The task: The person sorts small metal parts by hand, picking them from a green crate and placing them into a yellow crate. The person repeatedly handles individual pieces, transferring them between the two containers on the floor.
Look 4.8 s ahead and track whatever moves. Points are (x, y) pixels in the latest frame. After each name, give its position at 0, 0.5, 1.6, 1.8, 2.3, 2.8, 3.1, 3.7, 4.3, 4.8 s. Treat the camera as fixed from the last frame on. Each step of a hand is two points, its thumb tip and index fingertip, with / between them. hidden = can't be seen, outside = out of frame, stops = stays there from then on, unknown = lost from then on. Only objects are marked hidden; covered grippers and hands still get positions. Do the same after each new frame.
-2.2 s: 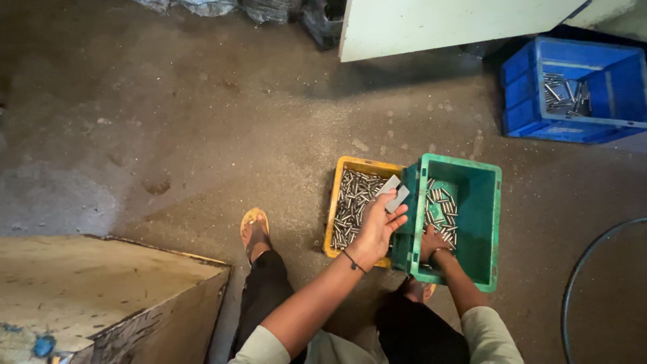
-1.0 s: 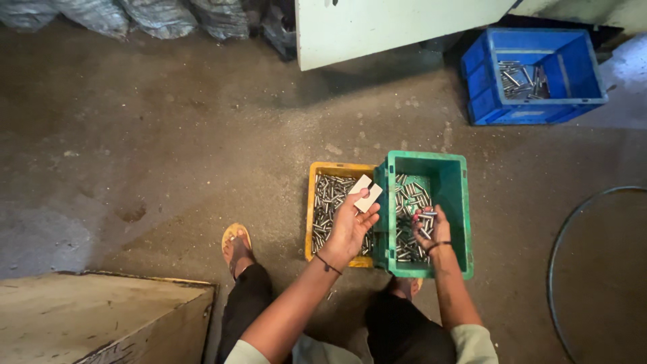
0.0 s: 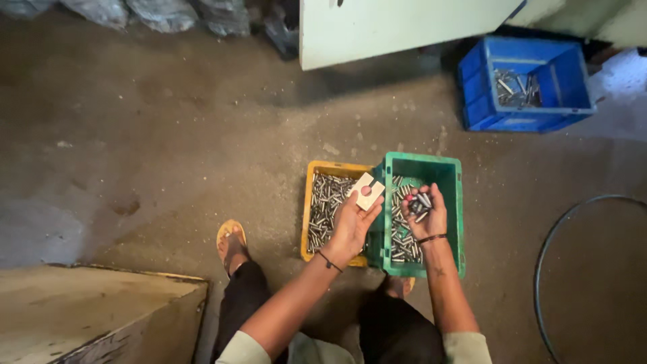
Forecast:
slotted flat metal gauge: (366, 191) (360, 193) (327, 216) (330, 221) (332, 232) (328, 225) (330, 221) (328, 226) (330, 231) (323, 223)
handful of steel pins: (420, 205) (357, 221) (317, 235) (319, 237) (321, 244) (318, 240) (319, 240) (318, 241) (322, 246) (316, 241)
left hand: (354, 193)/(368, 190) (346, 195)/(356, 199) (311, 203)/(319, 223) (314, 205)/(320, 226) (317, 210)/(324, 233) (309, 208)/(319, 224) (313, 212)/(324, 229) (313, 209)/(320, 229) (317, 211)/(322, 234) (306, 205)/(315, 223)
right hand: (436, 182)/(424, 189) (388, 211)/(373, 217) (358, 219)/(348, 218) (353, 230)/(344, 222) (351, 231)/(349, 228) (358, 233)/(347, 234) (323, 246)/(323, 231) (350, 228)/(352, 234) (342, 233)/(338, 230) (337, 236)/(337, 231)

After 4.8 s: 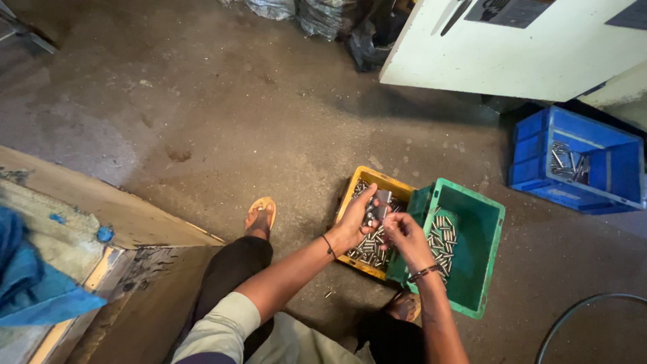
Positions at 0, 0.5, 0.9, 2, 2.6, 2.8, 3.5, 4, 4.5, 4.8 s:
slotted flat metal gauge: (381, 204) (389, 209) (381, 200) (378, 192) (382, 207) (376, 198) (378, 194) (377, 205) (379, 206) (366, 196)
left hand: (371, 184)/(374, 203) (377, 185)/(383, 207) (370, 184)/(373, 202) (362, 182)/(368, 196) (377, 184)/(376, 206) (367, 181)/(371, 197) (362, 185)/(374, 196) (372, 183)/(374, 203) (374, 183)/(374, 205) (356, 177)/(364, 196)
right hand: (387, 221)/(387, 218) (391, 215)/(395, 214) (409, 209)/(405, 208) (365, 218)/(370, 211) (393, 211)/(388, 206) (413, 203)/(400, 212) (366, 221)/(372, 212) (390, 212)/(387, 205) (388, 211)/(384, 206) (402, 206)/(395, 214)

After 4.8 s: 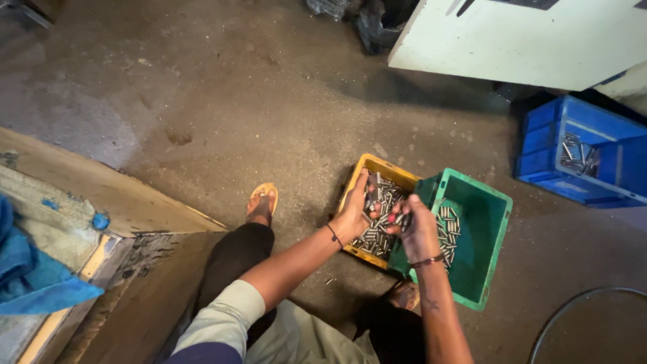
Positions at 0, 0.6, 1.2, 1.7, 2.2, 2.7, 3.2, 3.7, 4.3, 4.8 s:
slotted flat metal gauge: (373, 189) (374, 187) (379, 199) (382, 205) (384, 197) (380, 197) stops
left hand: (363, 170)/(371, 189) (358, 173)/(370, 189) (376, 174)/(377, 188) (383, 183)/(388, 200) (383, 176)/(399, 194) (369, 174)/(397, 189) (368, 174)/(397, 190) (380, 178)/(390, 195) (380, 178)/(390, 196) (378, 175)/(397, 190)
right hand: (411, 201)/(403, 208) (374, 212)/(385, 195) (392, 206)/(392, 202) (393, 204)/(389, 206) (420, 193)/(406, 204) (382, 207)/(391, 206) (380, 211)/(390, 206) (404, 202)/(394, 200) (404, 203)/(395, 204) (385, 213)/(387, 200)

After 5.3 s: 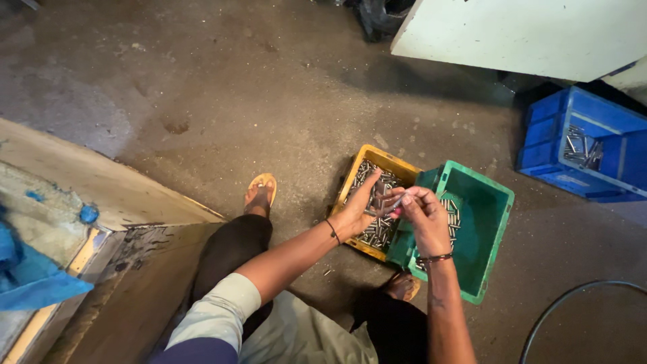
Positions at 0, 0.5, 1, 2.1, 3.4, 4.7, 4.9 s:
slotted flat metal gauge: (380, 197) (380, 200) (379, 188) (384, 192) (383, 194) (385, 178) (385, 180)
left hand: (375, 172)/(388, 187) (384, 171)/(388, 187) (366, 162)/(398, 184) (376, 167)/(401, 184) (379, 168)/(393, 184) (372, 174)/(382, 182) (371, 175)/(381, 184)
right hand: (407, 197)/(405, 191) (392, 203)/(392, 197) (370, 214)/(376, 208) (414, 198)/(403, 198) (403, 203)/(404, 197) (372, 206)/(384, 201) (374, 205)/(385, 197)

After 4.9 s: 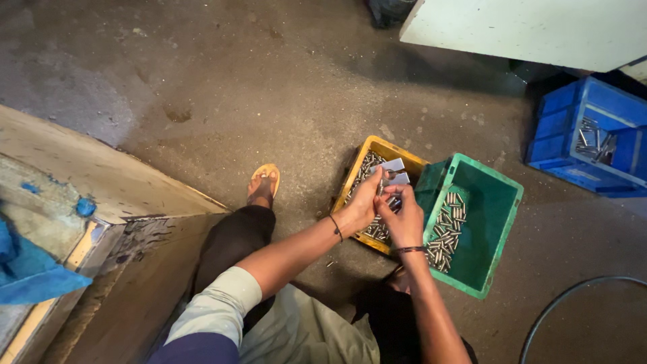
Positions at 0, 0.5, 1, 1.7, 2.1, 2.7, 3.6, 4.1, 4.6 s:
slotted flat metal gauge: (391, 173) (393, 188) (395, 188) (392, 184) (395, 172) (395, 187) (392, 168) (408, 193) (403, 191)
handful of steel pins: (382, 191) (411, 209) (409, 211) (408, 203) (397, 204) (415, 199) (420, 193) hidden hidden
left hand: (376, 167)/(386, 177) (386, 165)/(398, 181) (390, 165)/(399, 186) (380, 163)/(400, 177) (375, 164)/(390, 175) (386, 168)/(395, 187) (384, 144)/(397, 157) (404, 177)/(407, 197) (401, 175)/(403, 193)
right hand: (379, 199)/(390, 191) (417, 188)/(407, 186) (410, 188)/(401, 187) (414, 190)/(411, 188) (380, 197)/(395, 191) (410, 195)/(408, 184) (420, 199)/(425, 187) (432, 215)/(450, 188) (408, 228)/(421, 202)

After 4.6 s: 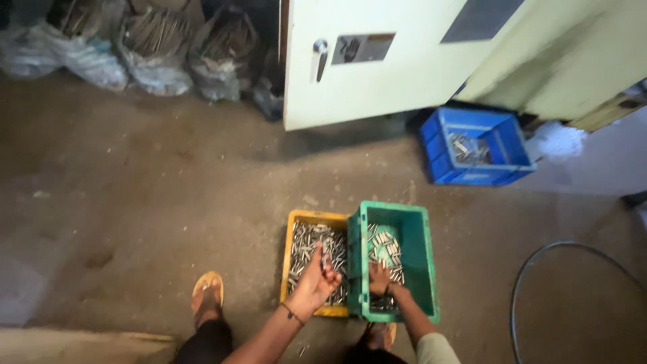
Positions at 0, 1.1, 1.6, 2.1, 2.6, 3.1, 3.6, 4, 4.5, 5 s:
slotted flat metal gauge: (325, 259) (326, 246) (330, 250) (331, 251) (326, 238) (317, 239) (306, 240) (324, 261) (328, 269) (327, 271)
handful of steel pins: hidden hidden (405, 260) (393, 260) (329, 266) (319, 266) (309, 268) (312, 285) (313, 291) (313, 291)
left hand: (317, 244)/(325, 260) (312, 241)/(322, 252) (317, 246)/(325, 256) (316, 251)/(326, 255) (313, 244)/(324, 244) (305, 245)/(315, 247) (294, 246)/(306, 248) (311, 251)/(319, 267) (316, 254)/(323, 274) (313, 255)/(320, 274)
right hand: (348, 288)/(352, 257) (351, 288)/(347, 273) (413, 246)/(405, 247) (402, 238)/(394, 245) (352, 254)/(337, 261) (374, 254)/(360, 253) (325, 277)/(331, 268) (347, 263)/(342, 258) (346, 267)/(340, 263) (337, 268)/(329, 266)

